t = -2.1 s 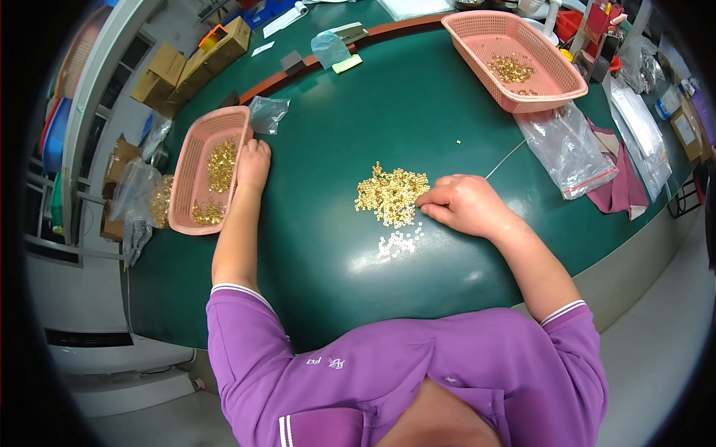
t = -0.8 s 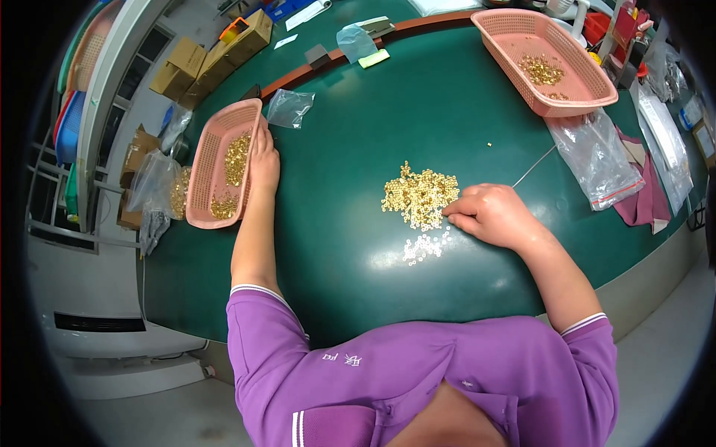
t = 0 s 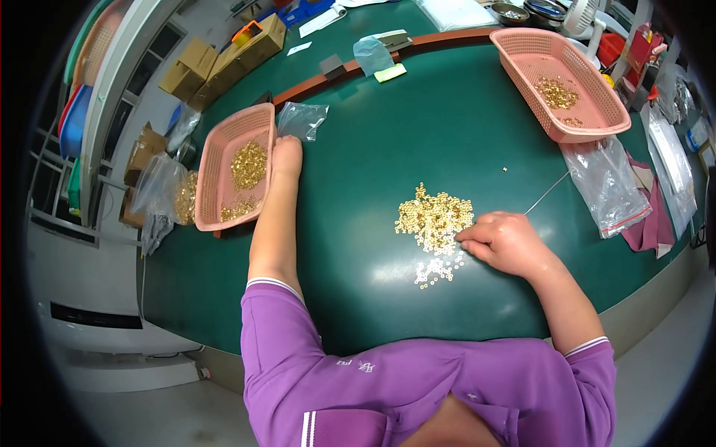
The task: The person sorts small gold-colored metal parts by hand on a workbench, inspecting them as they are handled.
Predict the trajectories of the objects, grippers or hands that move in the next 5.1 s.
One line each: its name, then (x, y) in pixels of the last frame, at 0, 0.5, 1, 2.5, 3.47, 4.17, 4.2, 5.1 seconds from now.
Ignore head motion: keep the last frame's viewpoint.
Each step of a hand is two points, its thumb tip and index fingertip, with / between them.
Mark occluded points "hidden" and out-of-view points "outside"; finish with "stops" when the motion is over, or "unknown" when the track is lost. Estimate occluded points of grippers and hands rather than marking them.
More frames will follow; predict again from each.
small gold metal ring: (505, 169) (505, 169) (461, 183) hidden hidden hidden hidden hidden
left hand: (290, 144)/(289, 144) (332, 167)/(328, 166) (392, 209)/(420, 219) (415, 266)/(439, 252) (420, 270)/(440, 257) (417, 267)/(435, 256) (417, 264)/(434, 252) (415, 262)/(427, 257)
right hand: (465, 246)/(463, 241) (508, 168)/(507, 160) (460, 187)/(469, 182) (472, 250)/(466, 239) (474, 263)/(463, 251) (469, 265)/(458, 256) (469, 265)/(458, 255) (460, 270)/(447, 255)

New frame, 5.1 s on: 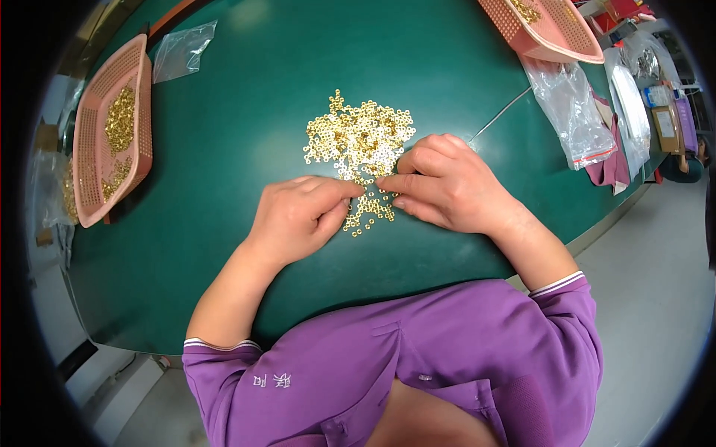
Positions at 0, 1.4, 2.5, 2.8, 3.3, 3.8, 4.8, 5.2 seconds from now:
left hand: (342, 198)/(358, 191) (340, 190)/(351, 185) (344, 194)/(355, 186) (342, 191)/(351, 182) (340, 194)/(353, 183) (340, 187)/(352, 176) (347, 194)/(362, 182) (344, 194)/(360, 185)
right hand: (403, 204)/(385, 186) (399, 199)/(400, 192) (437, 127)/(421, 128) (385, 176)/(382, 168) (414, 144)/(408, 149) (396, 192)/(386, 181) (403, 187)/(393, 176) (401, 189)/(391, 179)

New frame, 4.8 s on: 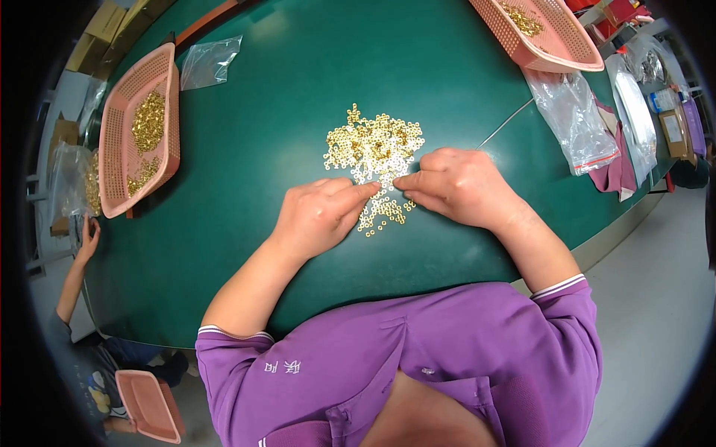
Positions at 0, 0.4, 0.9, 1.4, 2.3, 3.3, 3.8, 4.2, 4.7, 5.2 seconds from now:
left hand: (362, 199)/(376, 188) (360, 200)/(374, 191) (354, 188)/(364, 175) (357, 192)/(367, 183) (361, 196)/(373, 183) (362, 198)/(366, 192) (351, 186)/(357, 178) (356, 193)/(362, 187) (356, 194)/(370, 182) (349, 185)/(359, 171)
right hand: (413, 193)/(404, 183) (412, 195)/(402, 186) (420, 197)/(409, 188) (410, 193)/(396, 182) (409, 194)/(396, 183) (408, 193)/(394, 179) (407, 199)/(391, 190) (407, 192)/(387, 179) (407, 192)/(390, 182) (424, 180)/(409, 168)

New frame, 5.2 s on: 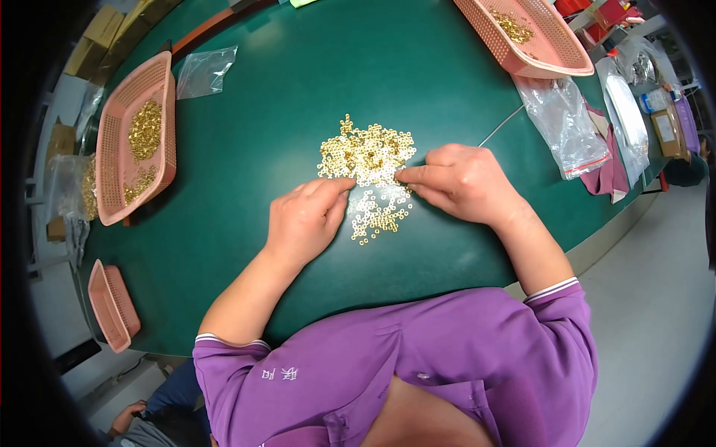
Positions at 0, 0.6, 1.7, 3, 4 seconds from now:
left hand: (343, 194)/(353, 181) (347, 196)/(357, 182) (354, 203)/(371, 187) (351, 200)/(360, 190) (346, 193)/(350, 187)
right hand: (417, 188)/(402, 176) (413, 201)/(398, 193) (410, 210)/(391, 199) (419, 164)/(411, 170) (405, 201)/(393, 193)

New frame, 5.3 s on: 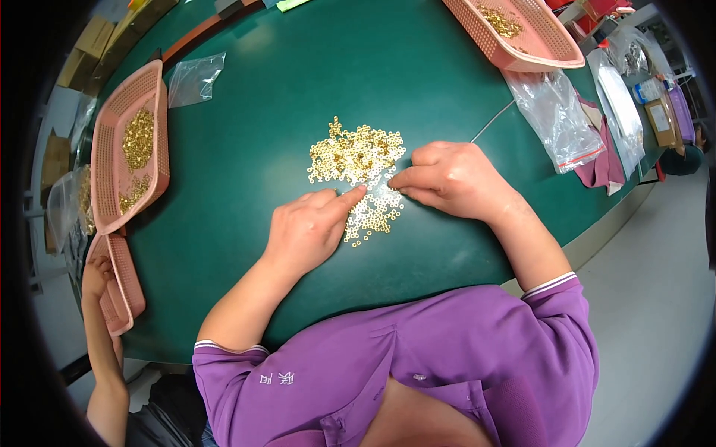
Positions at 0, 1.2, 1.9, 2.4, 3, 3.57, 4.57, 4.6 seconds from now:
left hand: (343, 208)/(363, 189) (339, 200)/(353, 177) (340, 199)/(349, 186) (344, 198)/(346, 191) (345, 199)/(347, 192) (313, 183)/(317, 184) (342, 205)/(337, 197) (342, 206)/(336, 199)
right hand: (411, 189)/(399, 183) (401, 183)/(397, 177) (402, 174)/(403, 171) (410, 163)/(405, 156) (398, 189)/(393, 184) (405, 186)/(399, 178) (409, 205)/(391, 200) (409, 204)/(392, 200)

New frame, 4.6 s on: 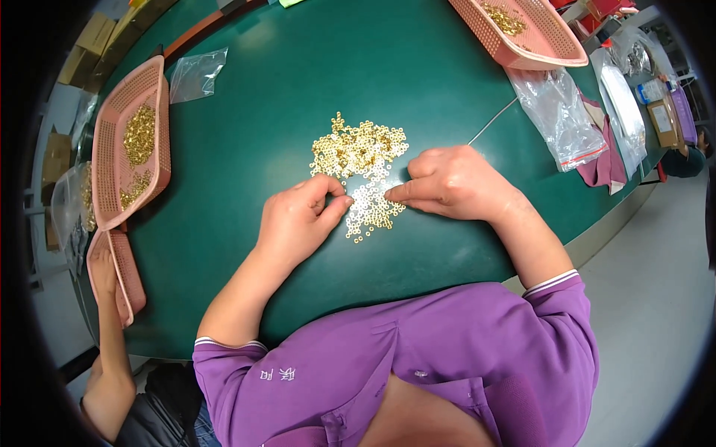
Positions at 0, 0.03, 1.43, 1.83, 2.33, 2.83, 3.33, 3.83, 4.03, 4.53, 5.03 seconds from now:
left hand: (344, 201)/(338, 193) (344, 202)/(338, 195) (332, 192)/(330, 184) (334, 194)/(332, 185) (331, 189)/(331, 181) (335, 194)/(341, 185) (344, 201)/(367, 182) (346, 197)/(363, 175) (345, 199)/(368, 176) (339, 193)/(355, 167) (333, 191)/(350, 164)
right hand: (411, 201)/(393, 196) (410, 201)/(393, 196) (410, 185)/(396, 177) (406, 182)/(393, 174) (398, 182)/(379, 171) (405, 179)/(389, 167) (408, 173)/(393, 164) (400, 188)/(382, 178) (402, 187)/(386, 179) (408, 177)/(392, 168) (413, 173)/(399, 165)

